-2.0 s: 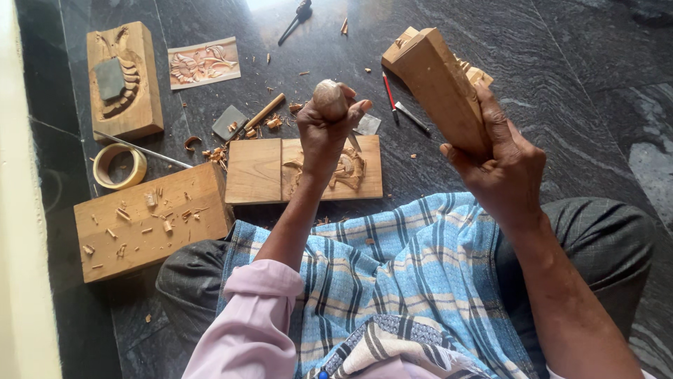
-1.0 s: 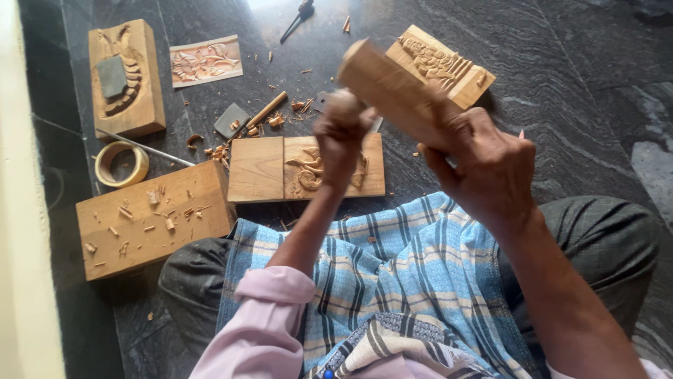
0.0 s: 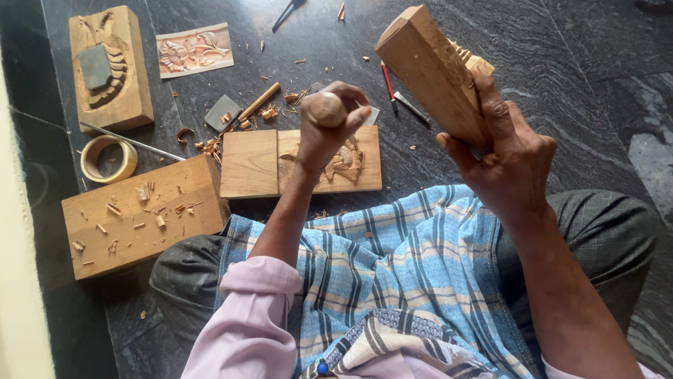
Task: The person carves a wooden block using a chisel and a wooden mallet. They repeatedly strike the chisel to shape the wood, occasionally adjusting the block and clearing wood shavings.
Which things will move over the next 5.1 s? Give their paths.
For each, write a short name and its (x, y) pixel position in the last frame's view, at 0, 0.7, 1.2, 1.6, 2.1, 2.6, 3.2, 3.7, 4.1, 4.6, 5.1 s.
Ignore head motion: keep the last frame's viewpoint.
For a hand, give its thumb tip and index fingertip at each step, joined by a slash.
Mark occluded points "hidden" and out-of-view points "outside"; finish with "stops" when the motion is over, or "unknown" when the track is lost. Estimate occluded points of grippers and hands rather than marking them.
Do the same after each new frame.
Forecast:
wooden-handled chisel: (329, 117) (353, 127) (314, 94) (326, 105) (327, 104) (337, 113) (315, 100) (326, 109) (333, 107) (356, 119) (351, 108)
wooden block mallet: (439, 84) (407, 109) (445, 82) (445, 84) (444, 84) (446, 66) (432, 85) (447, 99) (445, 100) (398, 100) (383, 77)
left hand: (370, 107)/(365, 103) (385, 131)/(384, 122) (337, 85)/(333, 79) (348, 99)/(343, 87) (352, 98)/(345, 87) (364, 110)/(361, 102) (338, 90)/(327, 77) (365, 94)/(356, 77) (370, 96)/(369, 86) (390, 123)/(380, 89) (377, 108)/(374, 105)
right hand: (437, 134)/(480, 73) (426, 150)/(446, 107) (437, 136)/(482, 75) (441, 137)/(483, 75) (440, 139)/(484, 75) (443, 129)/(498, 71) (427, 140)/(469, 76) (443, 151)/(481, 89) (441, 152)/(481, 91) (417, 144)/(425, 93) (405, 120)/(423, 64)

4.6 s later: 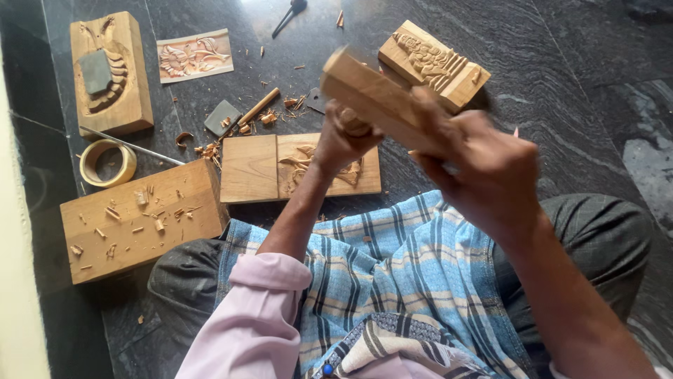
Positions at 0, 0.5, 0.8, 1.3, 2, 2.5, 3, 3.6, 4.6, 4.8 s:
wooden-handled chisel: (352, 125) (347, 115) (330, 108) (303, 83) (277, 175) (266, 179) (274, 179) (272, 181) (295, 109) (312, 123)
wooden block mallet: (394, 107) (380, 85) (383, 96) (453, 140) (423, 154) (418, 146) (417, 147) (415, 149) stops
left hand: (386, 129)/(376, 97) (373, 115)/(370, 112) (363, 94)/(360, 95) (301, 70)/(312, 54) (323, 204)/(322, 161) (318, 198)/(300, 155) (322, 198)/(306, 159) (319, 200)/(309, 164) (329, 106)/(310, 79) (347, 110)/(329, 81)
right hand: (413, 150)/(421, 100) (401, 127)/(419, 73) (402, 139)/(416, 82) (451, 179)/(473, 137) (426, 192)/(444, 153) (424, 186)/(441, 143) (424, 188)/(440, 146) (424, 189)/(437, 149) (423, 191)/(438, 153) (422, 192)/(439, 155)

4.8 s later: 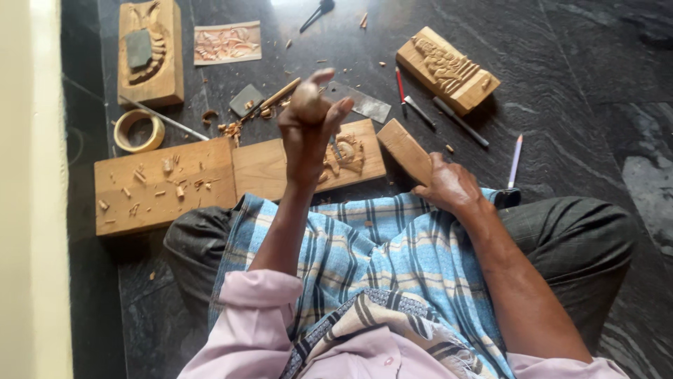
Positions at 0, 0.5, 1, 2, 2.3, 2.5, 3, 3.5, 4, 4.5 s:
wooden-handled chisel: (314, 112) (309, 131) (333, 111) (358, 110) (364, 109) (375, 108) (330, 100) (330, 100) (340, 95) (350, 103)
wooden block mallet: (409, 154) (408, 153) (410, 156) (448, 68) (394, 64) (406, 80) (475, 86) (470, 88) (473, 78) (360, 61)
left hand: (346, 101)/(332, 76) (338, 122)/(333, 111) (361, 100)/(358, 84) (386, 101)/(386, 102) (394, 107)/(391, 102) (396, 102)/(396, 98) (349, 83)/(350, 79) (349, 83)/(348, 78) (360, 80)/(356, 81) (374, 95)/(365, 97)
right hand: (415, 192)/(434, 159) (415, 193)/(434, 162) (417, 194)/(435, 164) (442, 125)/(470, 87) (432, 105)/(430, 52) (443, 109)/(441, 58) (462, 148)/(504, 90) (459, 148)/(501, 91) (458, 133)/(508, 78) (405, 92)/(396, 47)

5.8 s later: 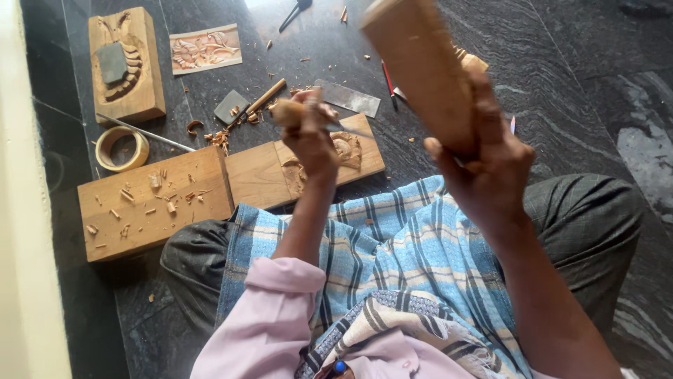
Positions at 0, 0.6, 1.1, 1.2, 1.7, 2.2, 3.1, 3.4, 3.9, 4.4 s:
wooden-handled chisel: (313, 119) (337, 115) (359, 119) (355, 111) (345, 116) (315, 112) (357, 117) (354, 120) (353, 111) (319, 89)
wooden block mallet: (429, 79) (481, 82) (396, 101) (397, 80) (365, 93) (439, 83) (410, 95) (391, 99) (389, 85) (471, 117)
left hand: (324, 98)/(319, 98) (364, 94)/(360, 94) (388, 112)/(384, 102) (379, 107)/(377, 99) (377, 108)/(370, 105) (330, 88)/(329, 85) (383, 120)/(381, 111) (380, 124)/(380, 116) (382, 109)/(379, 100) (348, 74)/(342, 67)
right hand: (425, 136)/(472, 80) (467, 144)/(541, 91) (427, 136)/(442, 87) (426, 129)/(447, 80) (413, 115)/(399, 70) (433, 144)/(486, 80) (427, 148)/(460, 95) (420, 138)/(429, 88) (418, 128)/(428, 75) (452, 170)/(506, 111)

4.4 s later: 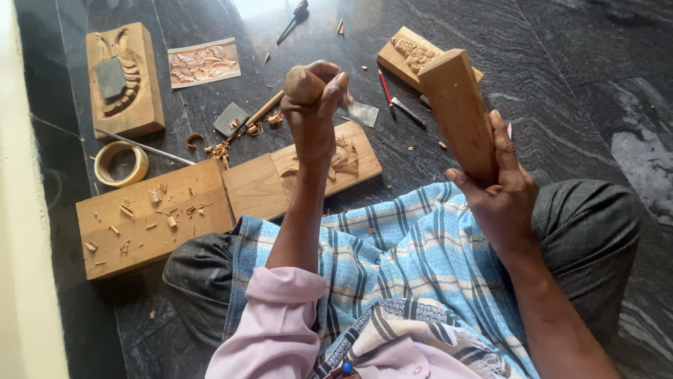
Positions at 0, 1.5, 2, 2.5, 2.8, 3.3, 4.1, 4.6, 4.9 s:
wooden-handled chisel: (313, 95) (345, 128) (315, 98) (326, 101) (332, 103) (338, 106) (324, 104) (316, 97) (319, 98)
wooden block mallet: (463, 118) (371, 103) (451, 111) (444, 112) (436, 116) (435, 111) (400, 63) (458, 99) (453, 99)
left hand: (342, 80)/(336, 73) (365, 116)/(357, 109) (333, 73)/(328, 66) (351, 87)/(343, 73) (357, 86)/(347, 76) (362, 95)/(355, 83) (348, 96)/(339, 96) (334, 68)/(332, 67) (342, 72)/(339, 70)
right hand: (446, 171)/(496, 112) (402, 131)/(400, 86) (437, 158)/(475, 105) (433, 159)/(469, 105) (427, 165)/(460, 110) (428, 163)/(462, 105) (413, 117)/(428, 62) (444, 148)/(486, 90) (442, 150)/(481, 93)

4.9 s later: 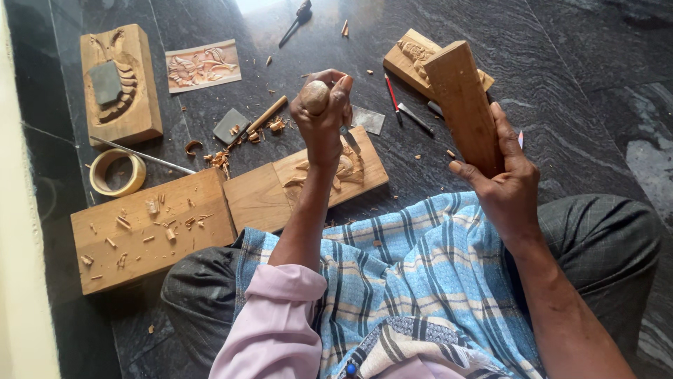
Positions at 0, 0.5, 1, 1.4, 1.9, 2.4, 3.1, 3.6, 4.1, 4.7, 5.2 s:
wooden-handled chisel: (323, 108) (339, 120) (324, 109) (277, 111) (266, 172) (252, 171) (253, 174) (256, 176) (264, 175) (289, 164) (490, 71)
wooden block mallet: (465, 111) (453, 84) (390, 85) (433, 145) (417, 154) stops
flat wooden board with partly carved relief: (305, 182) (305, 182) (305, 182) (305, 182) (310, 182) (316, 190) (311, 188) (309, 182) (299, 170) (306, 180) (306, 180)
left hand: (347, 82)/(344, 79) (363, 103)/(363, 97) (334, 91)/(333, 95) (249, 69)/(269, 75) (252, 128)/(258, 133) (235, 133)/(237, 128) (239, 135)/(241, 132) (246, 137)/(247, 135) (248, 138)/(253, 133) (283, 135)/(285, 130) (411, 218)/(409, 196)
right hand: (452, 164)/(495, 106) (439, 153)/(491, 85) (405, 136)/(424, 71) (423, 177)/(440, 143) (395, 170)/(365, 145) (384, 187)/(379, 162) (404, 204)/(390, 209) (380, 207)/(383, 170) (377, 175)/(361, 158) (345, 198)/(349, 163) (463, 125)/(469, 130)

